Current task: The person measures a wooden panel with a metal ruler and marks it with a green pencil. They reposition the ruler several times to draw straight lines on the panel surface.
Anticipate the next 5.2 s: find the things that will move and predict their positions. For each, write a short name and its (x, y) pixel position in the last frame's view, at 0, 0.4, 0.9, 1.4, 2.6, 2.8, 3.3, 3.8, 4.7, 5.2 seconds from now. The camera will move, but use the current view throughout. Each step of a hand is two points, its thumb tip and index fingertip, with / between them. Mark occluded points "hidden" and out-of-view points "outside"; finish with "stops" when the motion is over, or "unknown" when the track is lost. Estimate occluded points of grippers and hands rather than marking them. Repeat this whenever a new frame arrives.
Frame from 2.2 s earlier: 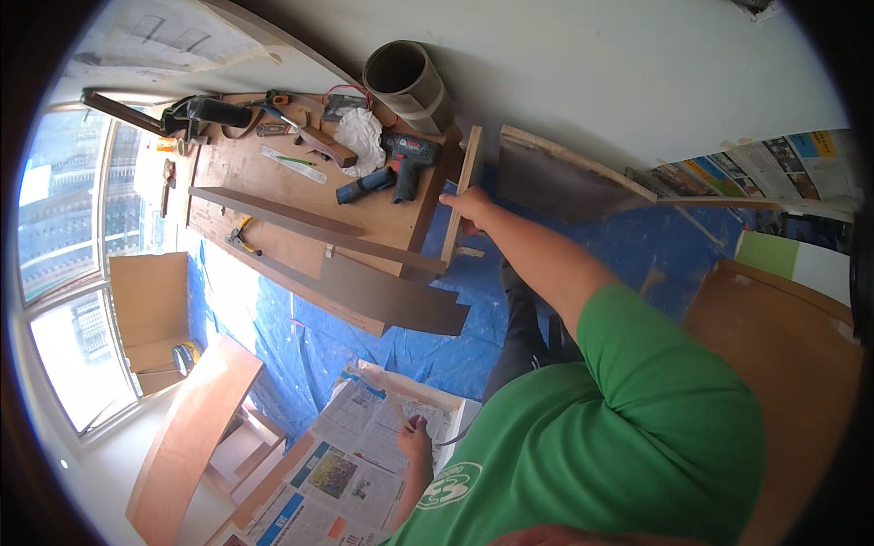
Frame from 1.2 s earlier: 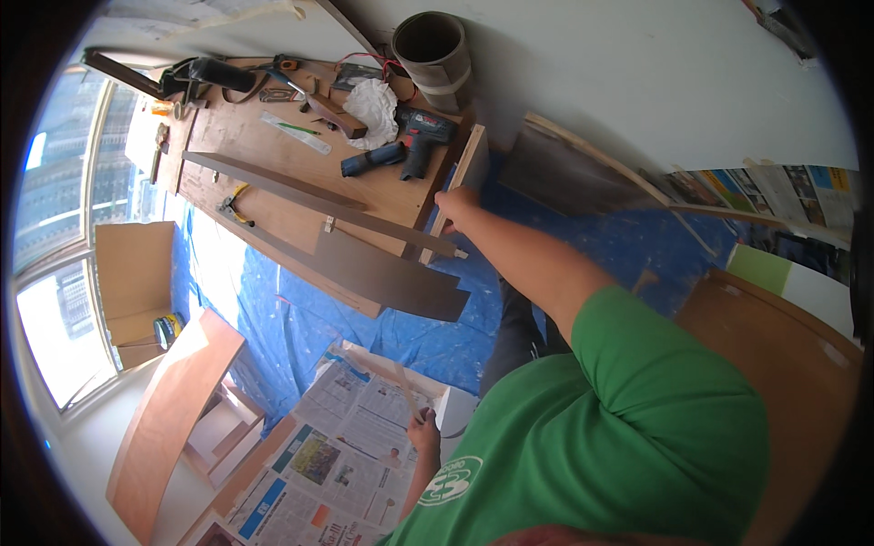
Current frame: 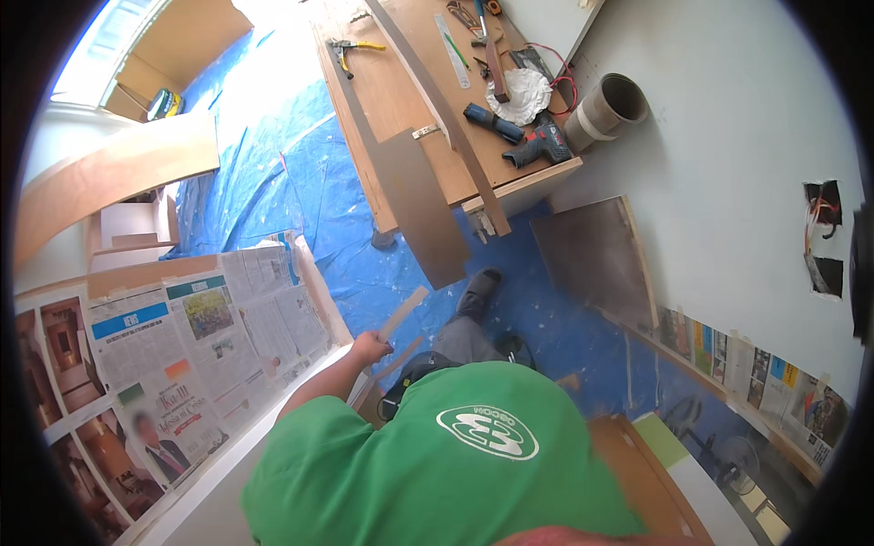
long narrow brown laminate strip: (397, 318) (427, 307) (466, 285) (512, 330) (504, 369) (527, 344) (523, 358) (519, 371) (356, 298) (314, 277)
left hand: (392, 350)/(384, 349) (421, 350)/(409, 349) (473, 389)/(455, 384) (525, 463)/(528, 453) (380, 543)/(392, 537) outside outside (422, 474)/(424, 460) (333, 357)/(345, 358) (221, 282)/(227, 281)
right hand: (560, 416)/(553, 432) (560, 428)/(550, 442) (579, 427)/(569, 440) (503, 446)/(511, 420) (505, 443)/(510, 444) (521, 433)/(523, 434) (533, 430)/(537, 430) (519, 434)/(526, 423) (367, 400)/(372, 371) (420, 366)/(432, 339)

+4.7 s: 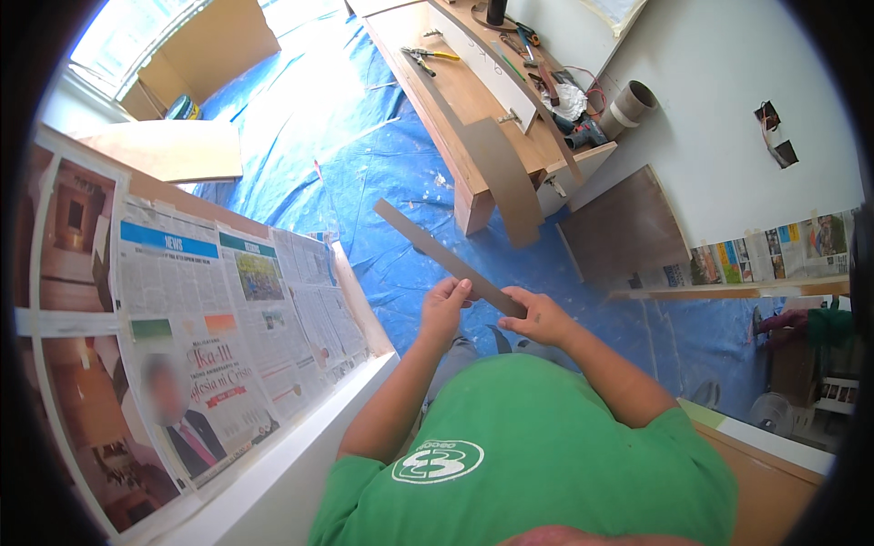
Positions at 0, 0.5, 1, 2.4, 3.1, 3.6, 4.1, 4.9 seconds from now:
long narrow brown laminate strip: (448, 259) (400, 240) (399, 190) (511, 69) (511, 83) stops
yellow-handled tin snips: (425, 57) (425, 57) (425, 57) (425, 57) (427, 60) (435, 68) (487, 134) (536, 276)
wide notched brown laminate panel: (497, 167) (497, 167) (497, 167) (497, 167) (497, 167) (497, 167) (497, 167) (481, 186)
left hand: (466, 280)/(474, 286) (334, 201)/(341, 201) (313, 122)/(319, 123) (368, 140)/(368, 139) (432, 80)/(420, 93) (424, 88)/(414, 97) (451, 159)/(441, 159) (497, 209)/(492, 230)
right hand: (502, 326)/(500, 299) (534, 300)/(537, 280) (549, 243)/(548, 234) (545, 104)/(552, 100) (441, 151)/(446, 154) (477, 109)/(466, 120) (473, 178)/(477, 177) (514, 305)/(518, 304)

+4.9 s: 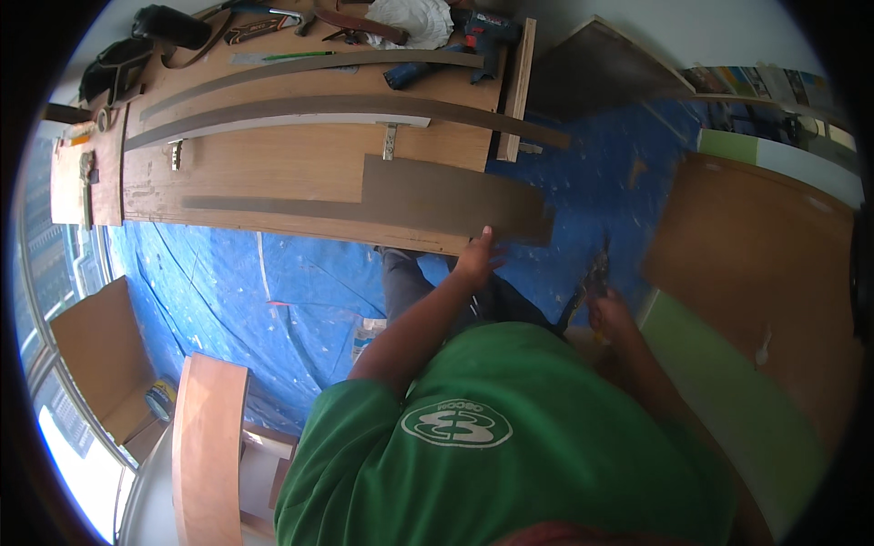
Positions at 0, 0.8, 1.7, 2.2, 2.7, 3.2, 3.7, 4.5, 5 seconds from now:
yellow-handled tin snips: (595, 280) (505, 209) (463, 160) stops
wide notched brown laminate panel: (430, 198) (330, 195) (342, 222) (343, 253) (330, 203) stops
left hand: (487, 227)/(493, 232) (351, 212)/(367, 232) (342, 250)/(362, 253) (224, 291)/(230, 281) (199, 212)/(199, 210) (236, 211)/(210, 213) (238, 209)/(215, 205) (243, 215)/(219, 208) (245, 217)/(220, 210)
right hand: (588, 299)/(589, 292) (520, 231)/(524, 227) (425, 223)/(421, 227) (464, 240)/(455, 228) (438, 215)/(437, 208) (429, 219)/(446, 221) (429, 235)/(443, 181) (441, 251)/(450, 196) (443, 250)/(449, 197)

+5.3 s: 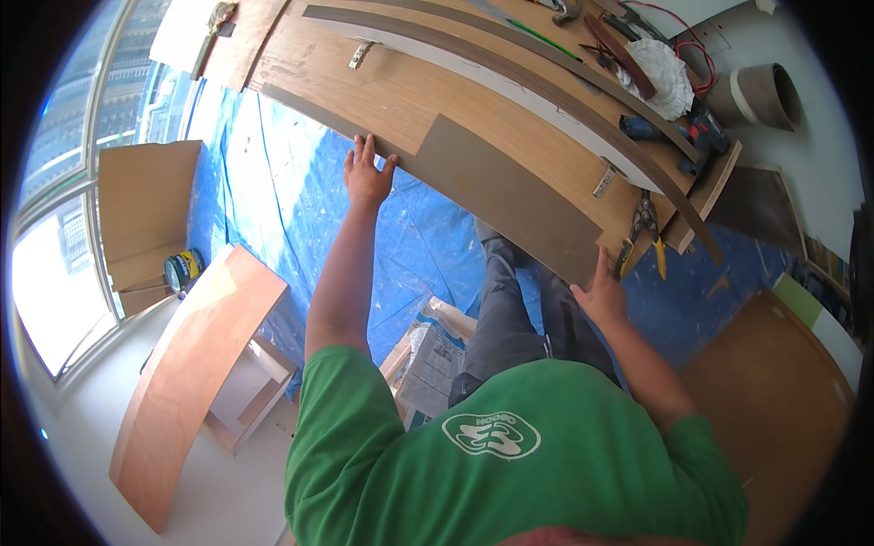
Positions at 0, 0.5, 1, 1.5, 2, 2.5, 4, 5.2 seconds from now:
metal ruler: (497, 15) (497, 15) (497, 15) (497, 15) (497, 15) (497, 15) outside (513, 251)
green pencil: (544, 40) (544, 40) (544, 40) (544, 40) (544, 40) (519, 24) outside (629, 312)
left hand: (395, 158)/(368, 136) (388, 161)/(379, 136) (380, 158)/(384, 139) (377, 159)/(381, 140) (491, 222)/(488, 236) (458, 322)/(451, 310) (449, 312)/(454, 317) (526, 253)/(528, 268)
right hand: (575, 288)/(605, 246) (575, 288)/(606, 245) (575, 288)/(606, 245) (571, 290)/(604, 247) (557, 272)/(561, 269) (532, 28)/(538, 28) outside (625, 317)/(626, 315)

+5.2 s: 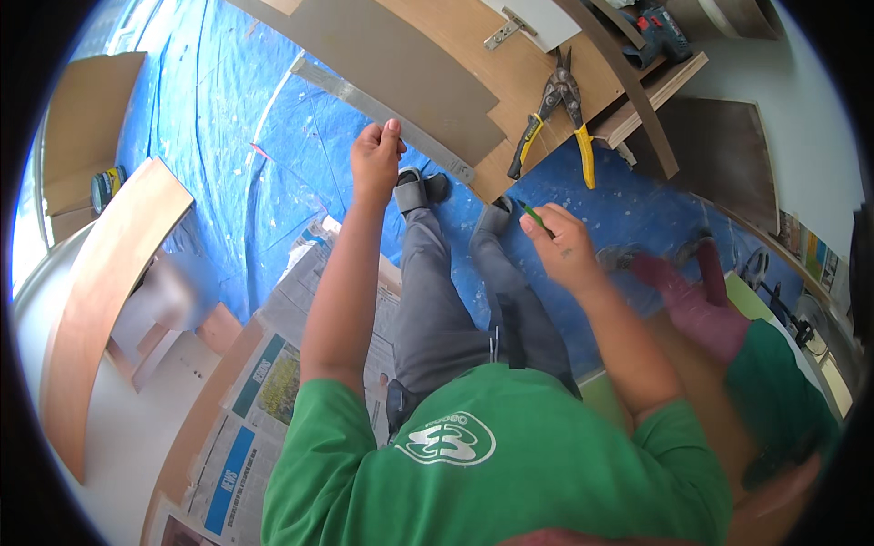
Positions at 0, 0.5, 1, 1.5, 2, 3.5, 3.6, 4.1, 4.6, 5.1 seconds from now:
metal ruler: (382, 119) (414, 126) (438, 136) (440, 133) (441, 132) (416, 117) stops
green pencil: (535, 218) (484, 181) (496, 178) (502, 180) stops
left hand: (397, 120)/(401, 143) (411, 114)/(401, 136) (423, 110)/(409, 127) (423, 110)/(413, 126) (424, 110)/(413, 128) (380, 92)/(394, 78) stops
right hand: (525, 218)/(528, 219) (473, 185)/(482, 168) (476, 180)/(486, 166) (481, 179)/(491, 166) (483, 179)/(493, 166) (488, 182)/(492, 165) (488, 182)/(493, 165) (492, 185)/(496, 167) (491, 183)/(499, 168) (484, 180)/(496, 168)

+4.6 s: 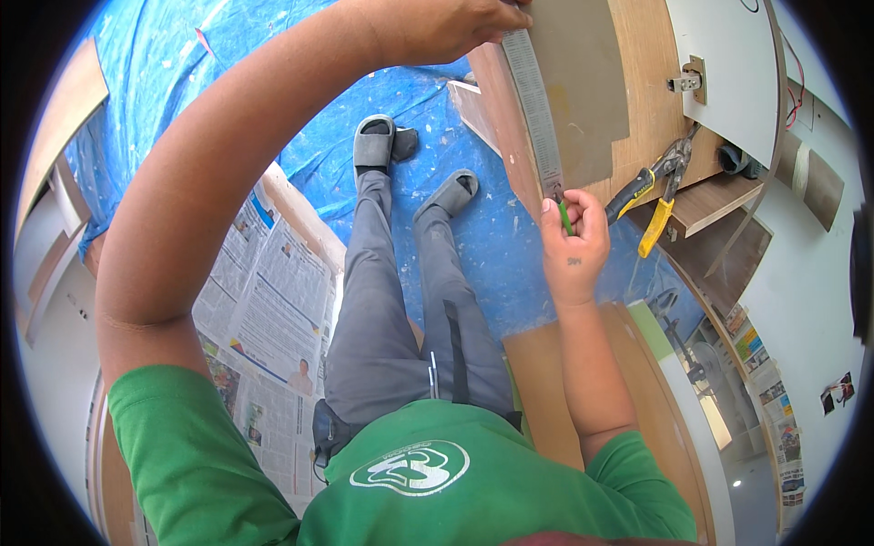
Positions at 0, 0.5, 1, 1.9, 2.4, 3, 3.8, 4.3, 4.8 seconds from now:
metal ruler: (534, 102) (533, 101) (532, 97) (524, 74) (515, 77) (481, 65) (502, 66) (507, 66) (511, 65)
green pencil: (565, 216) (566, 215) (566, 213) (563, 210) (585, 214) (555, 209) (574, 219) (570, 219) (563, 163)
left hand: (507, 26)/(527, 20) (512, 25)/(527, 19) (507, 24)/(524, 19) (523, 78)/(513, 27) (526, 120)/(507, 17) (488, 99)/(486, 6) (509, 115)/(490, 8) (514, 117)/(499, 12) (517, 117)/(501, 14)
right hand: (546, 207)/(564, 196) (544, 203)/(564, 196) (544, 203)/(564, 195) (544, 203)/(563, 195) (575, 232)/(578, 221) (563, 247)/(568, 224) (585, 261)/(589, 236) (583, 261)/(587, 236) (578, 217)/(580, 190)

